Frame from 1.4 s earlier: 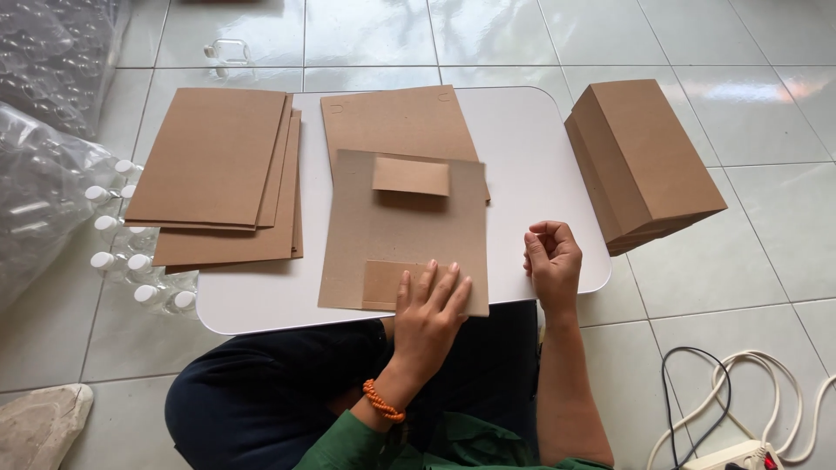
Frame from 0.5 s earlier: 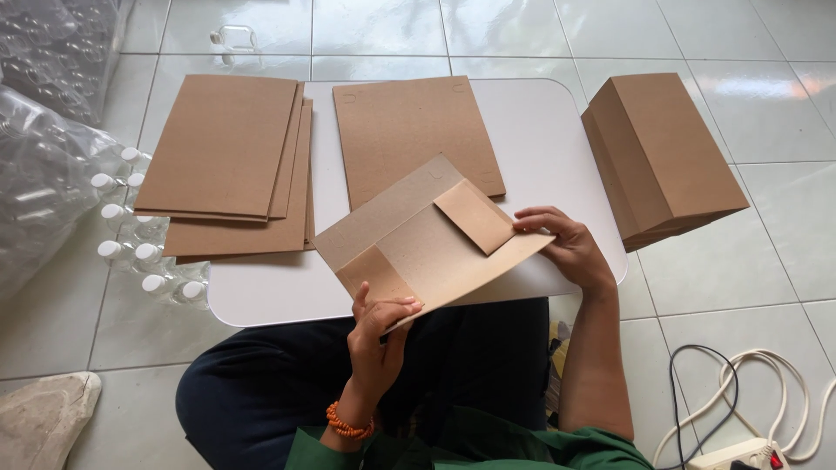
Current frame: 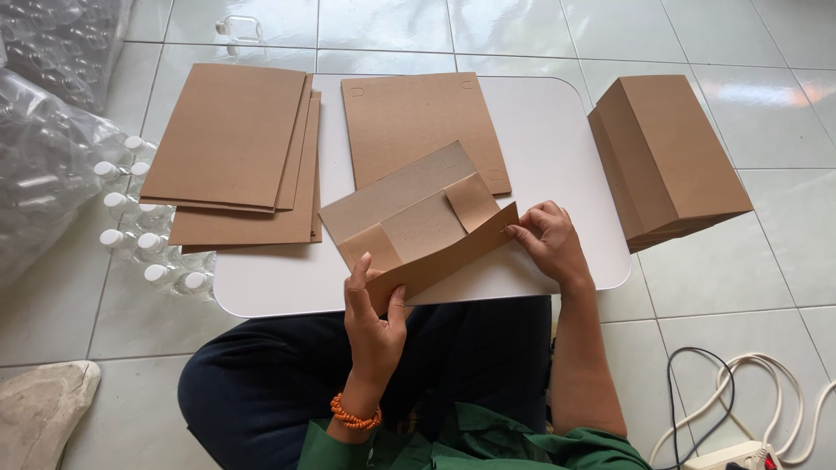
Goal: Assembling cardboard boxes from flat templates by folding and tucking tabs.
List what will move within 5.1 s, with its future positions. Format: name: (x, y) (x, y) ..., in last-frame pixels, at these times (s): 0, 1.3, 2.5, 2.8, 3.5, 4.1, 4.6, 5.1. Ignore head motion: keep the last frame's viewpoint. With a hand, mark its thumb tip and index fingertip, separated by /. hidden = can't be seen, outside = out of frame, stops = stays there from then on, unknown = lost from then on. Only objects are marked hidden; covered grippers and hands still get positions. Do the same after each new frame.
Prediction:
brown cardboard box template: (418, 232) (422, 206) (423, 206) (418, 211) (418, 204) (411, 222) (447, 251) (436, 281)
left hand: (400, 290)/(368, 256) (458, 281)/(467, 246) (498, 288)/(490, 239) (490, 290)/(486, 243) (443, 302)/(434, 257) (381, 319)/(387, 294) (483, 350)/(486, 324) (419, 354)/(435, 336)
right hand: (506, 228)/(518, 235) (496, 223)/(514, 218) (494, 227)/(515, 209) (513, 222)/(512, 212) (512, 216)/(513, 207) (507, 215)/(506, 209) (494, 225)/(504, 195) (465, 240)/(460, 218)

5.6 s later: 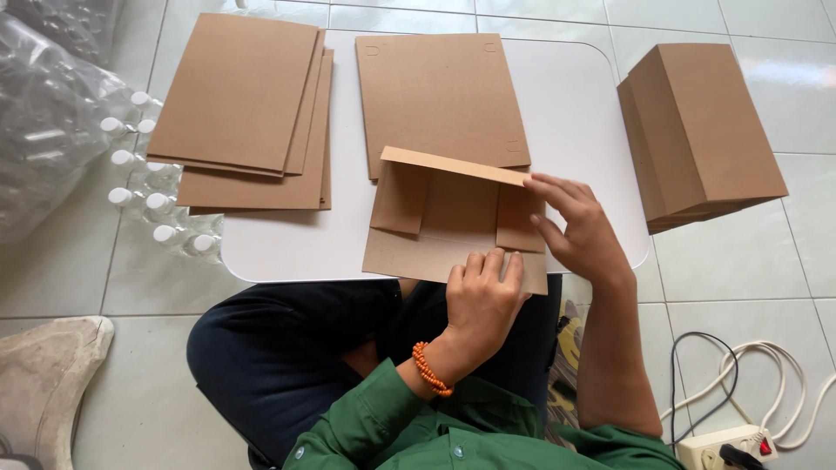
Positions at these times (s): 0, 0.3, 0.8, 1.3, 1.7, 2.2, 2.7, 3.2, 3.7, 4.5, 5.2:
brown cardboard box template: (457, 219) (457, 221) (452, 225) (448, 226) (455, 227) (452, 216) (446, 214) (441, 217) (444, 215) (448, 211) (441, 215)
left hand: (519, 290)/(517, 254) (483, 266)/(496, 237) (414, 223)/(430, 198) (401, 290)/(412, 236) (409, 262)/(411, 243) (411, 252)/(395, 196) (406, 251)/(416, 230) (450, 238)/(444, 211) (457, 234)/(462, 195) (405, 240)/(410, 199) (478, 238)/(476, 194)
right hand: (532, 217)/(522, 182) (549, 246)/(522, 202) (539, 288)/(510, 218) (524, 239)/(516, 228) (533, 214)/(528, 220) (520, 214)/(532, 217) (513, 221)/(530, 201) (508, 223)/(519, 214) (491, 234)/(531, 204) (521, 233)/(523, 191) (516, 233)/(518, 190)

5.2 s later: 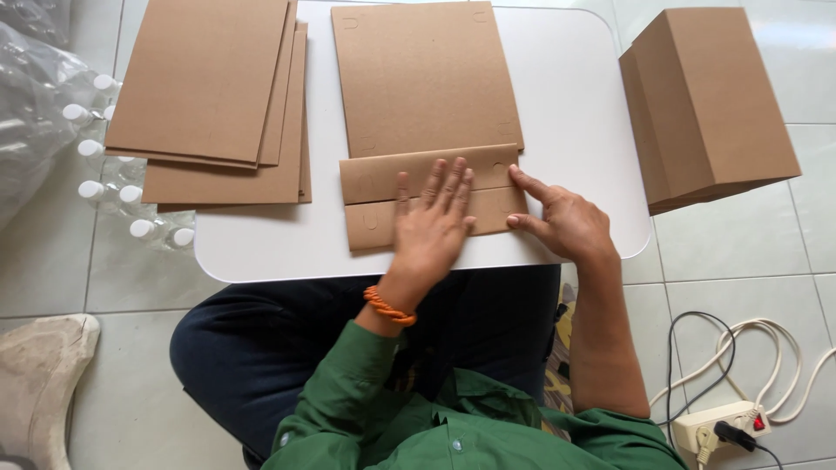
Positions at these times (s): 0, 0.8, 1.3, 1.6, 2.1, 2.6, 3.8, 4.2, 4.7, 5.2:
brown cardboard box template: (432, 197) (437, 194) (435, 194) (430, 193) (434, 214) (421, 194) (424, 197) (432, 184) (424, 183) (423, 165)
left hand: (471, 222)/(469, 174) (506, 212)/(509, 167) (368, 233)/(358, 190) (440, 218)/(436, 171) (461, 238)/(465, 224) (425, 258)/(421, 275) (372, 226)/(373, 236) (362, 225)/(391, 205) (429, 253)/(435, 245) (433, 241)/(428, 258)
right hand: (511, 217)/(515, 170) (510, 216)/(517, 169) (510, 214)/(516, 169) (504, 217)/(511, 172) (539, 194)/(534, 147) (523, 156)/(520, 154) (470, 256)/(471, 229) (454, 244)/(457, 239) (466, 228)/(484, 204) (489, 228)/(501, 195)

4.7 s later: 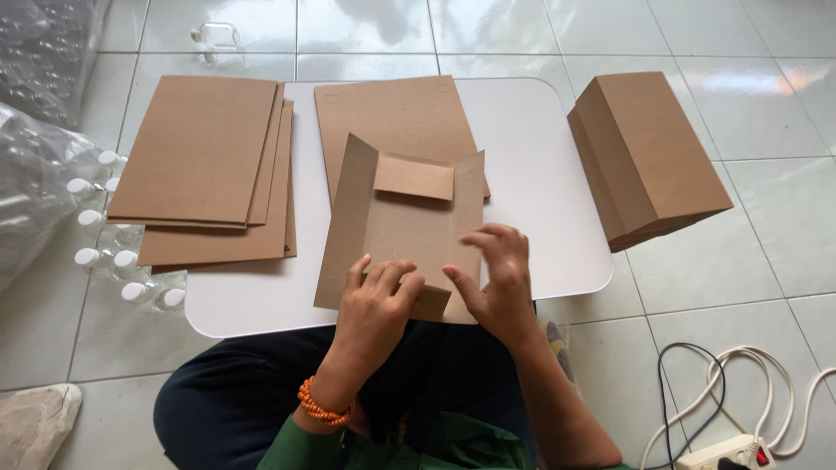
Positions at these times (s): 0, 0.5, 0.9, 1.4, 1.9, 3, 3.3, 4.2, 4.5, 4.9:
brown cardboard box template: (406, 228) (403, 213) (415, 199) (381, 216) (380, 216) (379, 216) (381, 213) (374, 211) stops
left hand: (415, 292)/(420, 284) (415, 280)/(412, 296) (430, 299)/(409, 288) (429, 279)/(419, 277) (426, 279)/(424, 269) (428, 278)/(428, 267) (429, 276)/(428, 264) (427, 274)/(424, 260) (433, 276)/(431, 262) (426, 282)/(431, 270)
right hand: (445, 266)/(460, 244) (470, 265)/(479, 234) (474, 253)/(472, 253) (450, 276)/(453, 290) (439, 273)/(432, 280) (433, 273)/(437, 281) (437, 270)/(438, 281) (434, 269)/(435, 283) (438, 272)/(435, 285) (433, 265)/(433, 275)

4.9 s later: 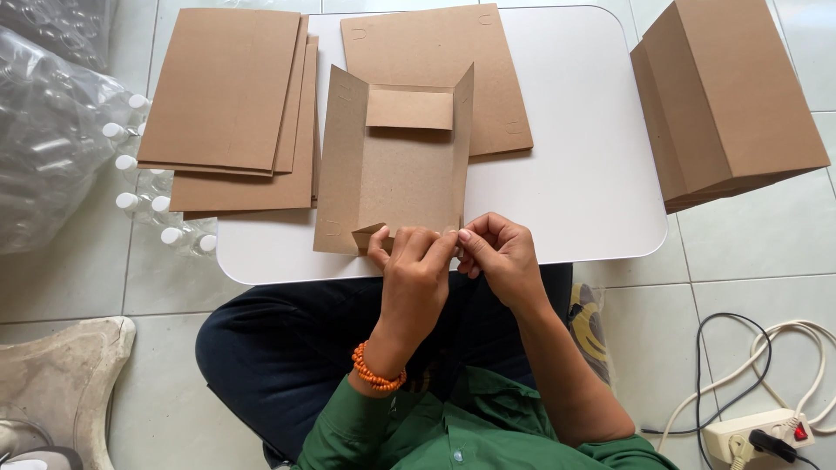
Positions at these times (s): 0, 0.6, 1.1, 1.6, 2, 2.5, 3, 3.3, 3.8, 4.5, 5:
brown cardboard box template: (401, 167) (397, 170) (416, 167) (425, 192) (409, 206) (408, 204) (405, 203) stops
left hand: (454, 247)/(459, 235) (462, 245)/(461, 235) (439, 265)/(442, 220) (423, 256)/(429, 250) (468, 247)/(470, 234) (476, 208)/(481, 180) (485, 211)/(497, 202) (485, 216)/(504, 208) (490, 223)/(511, 208) (485, 225)/(501, 217) (492, 241)/(502, 221)
right hand: (462, 229)/(461, 239) (465, 235)/(443, 203) (492, 231)/(480, 226) (539, 162)/(514, 115) (534, 243)/(526, 247) (509, 226)/(503, 237) (516, 222)/(508, 225) (511, 224)/(505, 225) (509, 222)/(506, 232) (512, 226)/(504, 234) (509, 220)/(503, 232)

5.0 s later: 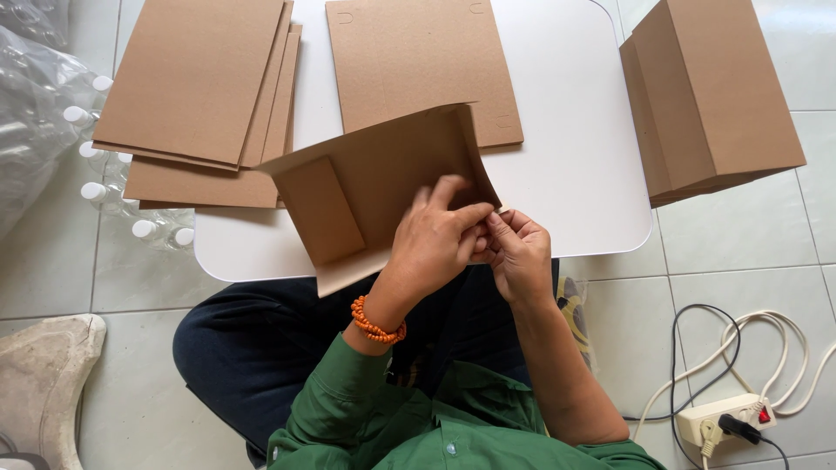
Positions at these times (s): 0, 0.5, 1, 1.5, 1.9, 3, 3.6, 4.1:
brown cardboard box template: (385, 193) (389, 186) (389, 174) (385, 175) (397, 177) (449, 173) (439, 165) (432, 161)
left hand: (478, 231)/(488, 211) (473, 220)/(479, 221) (461, 224)/(467, 226) (457, 230)/(460, 228) (444, 245)/(445, 218) (462, 270)/(467, 239) (451, 241)/(457, 231) (474, 268)/(438, 259)
right hand: (495, 211)/(489, 223) (488, 224)/(508, 180) (471, 227)/(478, 212) (472, 233)/(470, 219) (489, 222)/(484, 218) (476, 242)/(482, 261) (498, 228)/(493, 252) (490, 219)/(480, 242)

